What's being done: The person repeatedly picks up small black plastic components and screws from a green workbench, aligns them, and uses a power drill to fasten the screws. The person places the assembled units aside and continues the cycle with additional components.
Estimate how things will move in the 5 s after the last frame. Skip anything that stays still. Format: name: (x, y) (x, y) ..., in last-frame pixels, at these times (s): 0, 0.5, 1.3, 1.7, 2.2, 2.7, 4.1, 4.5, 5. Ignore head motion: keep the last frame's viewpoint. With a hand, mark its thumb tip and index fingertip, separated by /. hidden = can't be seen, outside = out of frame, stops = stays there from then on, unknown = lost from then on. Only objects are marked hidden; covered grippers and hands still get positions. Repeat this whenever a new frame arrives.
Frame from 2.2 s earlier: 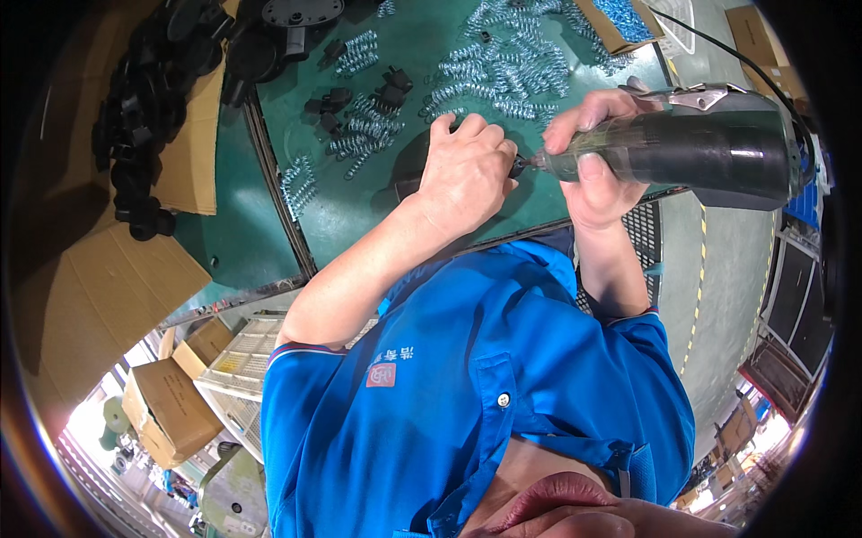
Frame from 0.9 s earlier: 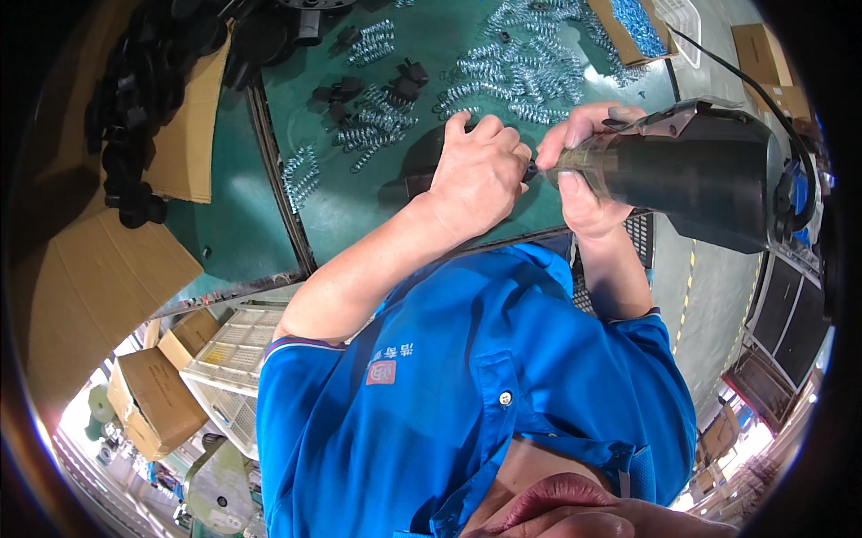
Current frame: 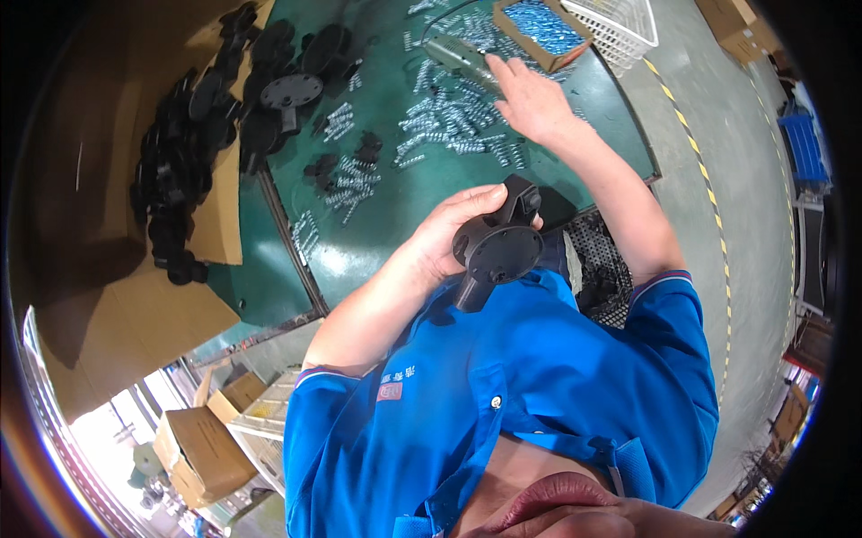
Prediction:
corded electric screwdriver: (474, 70) (517, 63) (517, 63) (517, 63) (517, 63) (498, 75) (530, 98) stops
black oval plastic housing: (500, 247) (584, 248) hidden hidden hidden hidden hidden hidden hidden
metal coil spring: hidden hidden (436, 177) (387, 161) hidden hidden (560, 134) (323, 145) (331, 130)
small blue screw: hidden hidden (562, 18) (596, 135) (567, 119) (615, 191) (588, 183) stops
left hand: (499, 187)/(528, 199) (590, 261)/(596, 241) (430, 189)/(427, 179) (385, 167)/(385, 153) (483, 104)/(483, 88) (531, 139)/(536, 125) (558, 146)/(551, 132) (331, 149)/(325, 139) (339, 135)/(333, 129)
right hand: (498, 102)/(491, 56) (538, 23)/(539, 20) (559, 24)/(573, 26) (599, 142)/(600, 133) (571, 130)/(573, 121) (614, 195)/(618, 187) (592, 189)/(594, 181) (596, 187)/(597, 179) (551, 181)/(555, 158)

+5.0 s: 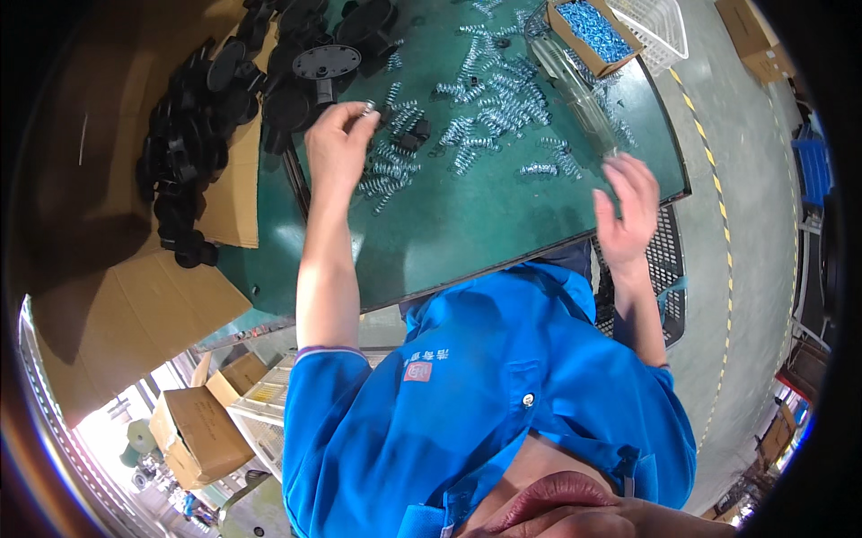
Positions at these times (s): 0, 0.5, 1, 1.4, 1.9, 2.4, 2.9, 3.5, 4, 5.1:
black oval plastic housing: (326, 63) (326, 63) (326, 63) (326, 63) (326, 63) (326, 63) (313, 76) (448, 228) (460, 230) (524, 234)
small black plastic block: (366, 104) (376, 105) (465, 177) (465, 201) (445, 204) (509, 168) (574, 185) (533, 191) (558, 197) (558, 203)
metal coil spring: (368, 109) (383, 194) (433, 186) (452, 205) (436, 211) (492, 173) (552, 188) (518, 192) (539, 195) hidden
left hand: (376, 115)/(369, 108) (381, 197)/(373, 186) (418, 196)/(421, 186) (444, 201)/(454, 196) (426, 200)/(440, 207) (433, 131)/(417, 130) (315, 118)/(283, 90) (480, 269)/(475, 234) (475, 232)/(470, 185) (530, 221)/(533, 181)
right hand: (595, 187)/(604, 166) (386, 114)/(379, 110) (463, 192)/(451, 168) (464, 232)/(447, 168) (451, 222)/(436, 187) (497, 184)/(503, 158) (553, 197)/(565, 171) (519, 203)/(530, 178) (536, 210)/(551, 186) (555, 221)/(563, 193)

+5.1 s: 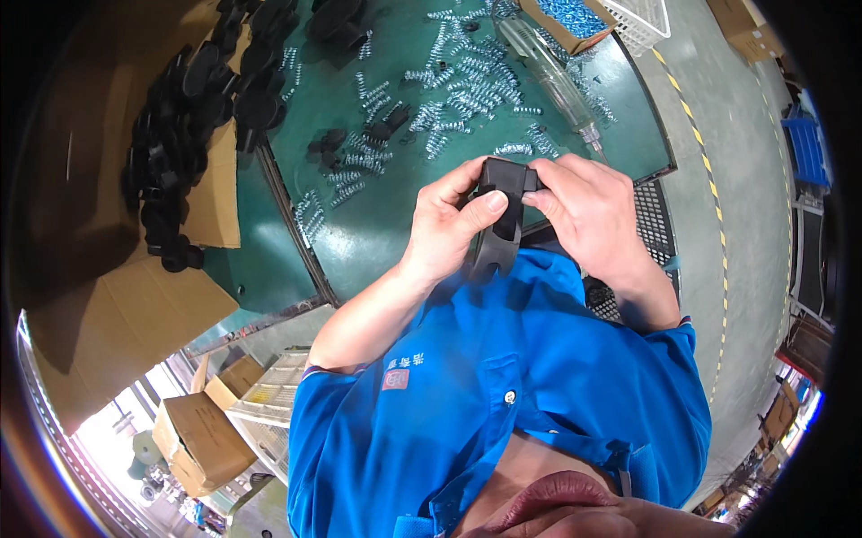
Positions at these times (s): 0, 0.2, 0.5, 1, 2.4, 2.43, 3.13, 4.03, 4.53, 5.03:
corded electric screwdriver: (552, 78) (552, 78) (552, 78) (548, 67) (611, 141) (610, 141) (592, 142) (524, 57) (524, 57) (519, 52)
black oval plastic housing: (498, 215) (483, 207) (458, 188) (452, 185) (449, 197) (449, 197) (445, 200) (611, 235) hidden hidden
small black plastic block: (528, 179) (511, 175) (496, 180) (491, 183) (500, 182) (500, 182) (502, 183) hidden hidden hidden
small blue screw: (607, 172) (607, 172) (607, 172) hidden (487, 177) (486, 177) (507, 181) hidden hidden hidden
left hand: (501, 200)/(505, 161) (488, 192)/(494, 166) (486, 200)/(483, 169) (485, 202)/(487, 168) (491, 203)/(492, 172) (491, 203)/(492, 172) (495, 200)/(491, 179) (609, 285)/(611, 276) (461, 158)/(455, 152) (552, 94)/(552, 89)
right hand: (529, 200)/(535, 169) (504, 196)/(510, 166) (500, 192)/(516, 187) (544, 97)/(565, 63) (535, 173)/(560, 99) (534, 172)/(563, 93) (486, 190)/(511, 99) (545, 28)/(541, 22) (572, 4)/outside (604, 100)/(601, 89)

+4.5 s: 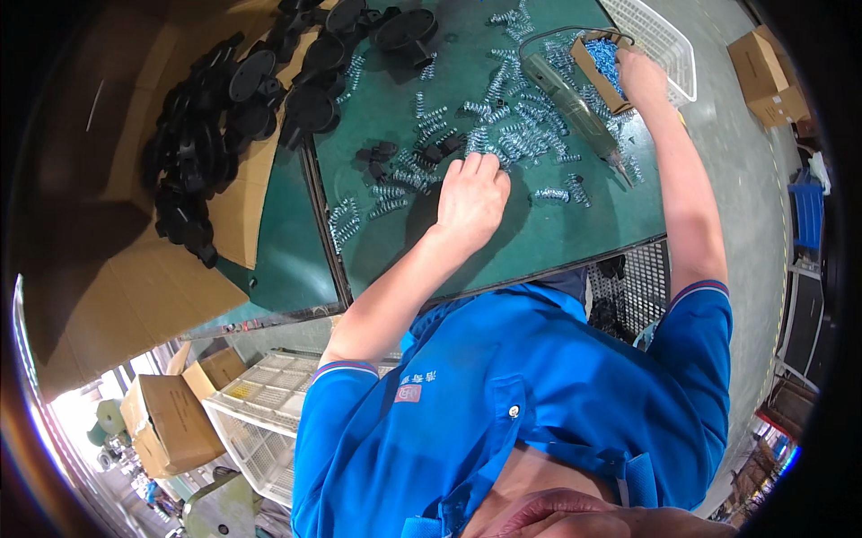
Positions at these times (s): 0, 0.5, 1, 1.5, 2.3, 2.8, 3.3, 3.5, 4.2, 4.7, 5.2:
small black plastic block: (451, 144) (451, 144) (451, 144) (451, 144) (451, 144) (451, 144) (451, 144) (451, 144) (518, 181) (531, 204) (504, 192)
metal coil spring: hidden hidden hidden hidden hidden hidden (559, 182) (474, 202) (495, 188) (508, 206) (483, 198)
small blue screw: hidden (635, 158) (631, 204) (620, 201) stops
left hand: (500, 194)/(495, 187) (595, 151)/(596, 146) (566, 153)/(577, 146) (567, 157)/(575, 149) (570, 157)/(578, 148) (574, 155)/(581, 148) (547, 190)/(556, 177) (470, 209)/(482, 191) (490, 195)/(488, 185) (509, 204)/(509, 198) (480, 199)/(478, 181)
right hand: (620, 65)/(621, 60) (634, 161)/(633, 150) (636, 210)/(637, 200) (619, 209)/(625, 205) (615, 201)/(618, 201) (622, 197)/(625, 195) (619, 188)/(629, 175) (486, 163)/(475, 150) (513, 196)/(509, 168) (528, 216)/(523, 190) (501, 206)/(503, 181)

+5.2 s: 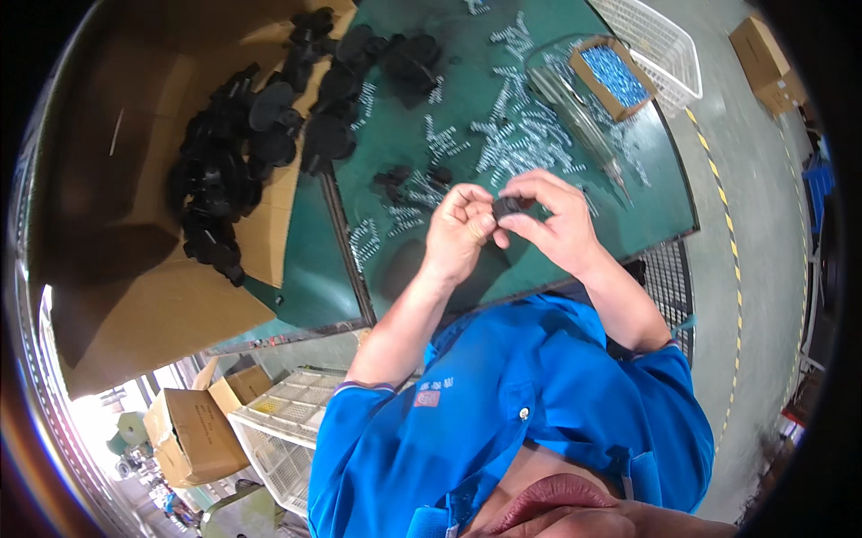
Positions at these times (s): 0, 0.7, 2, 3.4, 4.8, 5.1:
corded electric screwdriver: (579, 121) (579, 121) (579, 121) (579, 121) (634, 199) (631, 199)
black oval plastic housing: (411, 59) (410, 48) (523, 272) (495, 229) (476, 237) (475, 237)
small black plastic block: (509, 207) (572, 179) (549, 225) (524, 225) (529, 234) (529, 233)
metal coil spring: (490, 214) (553, 182) (530, 221) hidden hidden hidden
small blue screw: (630, 203) (630, 203) (630, 203) (630, 203) (529, 230) (529, 230)
left hand: (488, 216)/(486, 198) (412, 68)/(379, 66) (503, 226)/(526, 209) (517, 246)/(515, 215) (520, 251)/(525, 222) (519, 252)/(525, 223)
right hand: (507, 221)/(508, 197) (565, 191)/(572, 171) (535, 237)/(554, 216) (532, 238)/(543, 234) (578, 224)/(595, 174) (572, 219)/(624, 138)

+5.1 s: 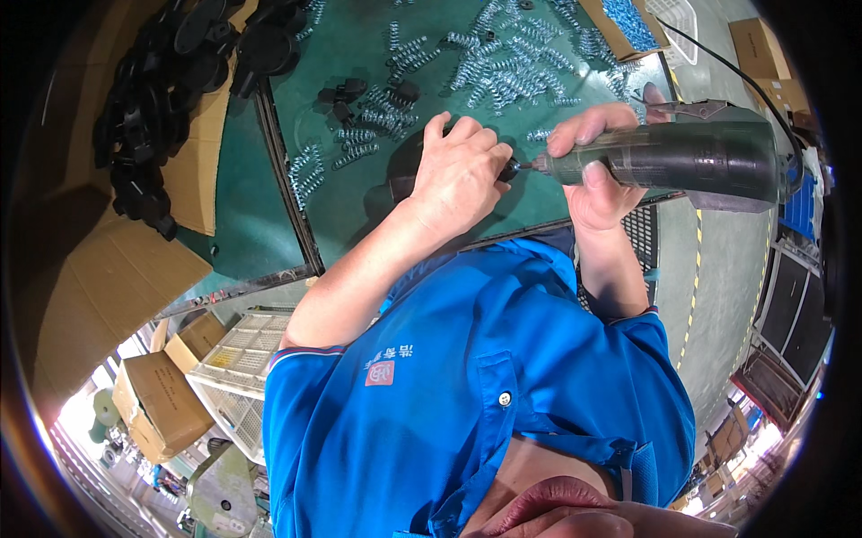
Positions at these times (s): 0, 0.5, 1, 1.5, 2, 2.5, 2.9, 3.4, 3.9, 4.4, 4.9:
corded electric screwdriver: (663, 157) (660, 156) (644, 173) (553, 38) (586, 55) (586, 55) (586, 55) (586, 55) (586, 55) (584, 60) (595, 81)
black oval plastic housing: (444, 167) (446, 168) (449, 170) (457, 169) (560, 230) (591, 251) hidden hidden hidden hidden hidden
small black plastic block: (509, 168) (509, 169) (512, 168) (505, 163) (594, 187) hidden hidden hidden hidden hidden hidden
small blue screw: hidden hidden hidden hidden hidden hidden hidden (650, 38) (624, 165) (631, 192) (621, 177)
left hand: (495, 188)/(504, 155) (497, 188)/(505, 156) (501, 184)/(503, 163) (497, 184)/(501, 148) (576, 170)/(594, 191) (600, 265)/(604, 243) (409, 128)/(410, 112) (421, 59)/(417, 52) (525, 67)/(547, 49) (582, 118)/(593, 110) (598, 140)/(607, 132)
right hand: (587, 165)/(658, 85) (576, 169)/(626, 90) (526, 188)/(581, 95) (535, 68)/(557, 16) (648, 70)/(655, 41) (618, 26)/(615, 14) (630, 14)/(633, 9) (650, 41)/(651, 38) (622, 173)/(627, 161) (631, 195)/(636, 188) (621, 185)/(625, 179)

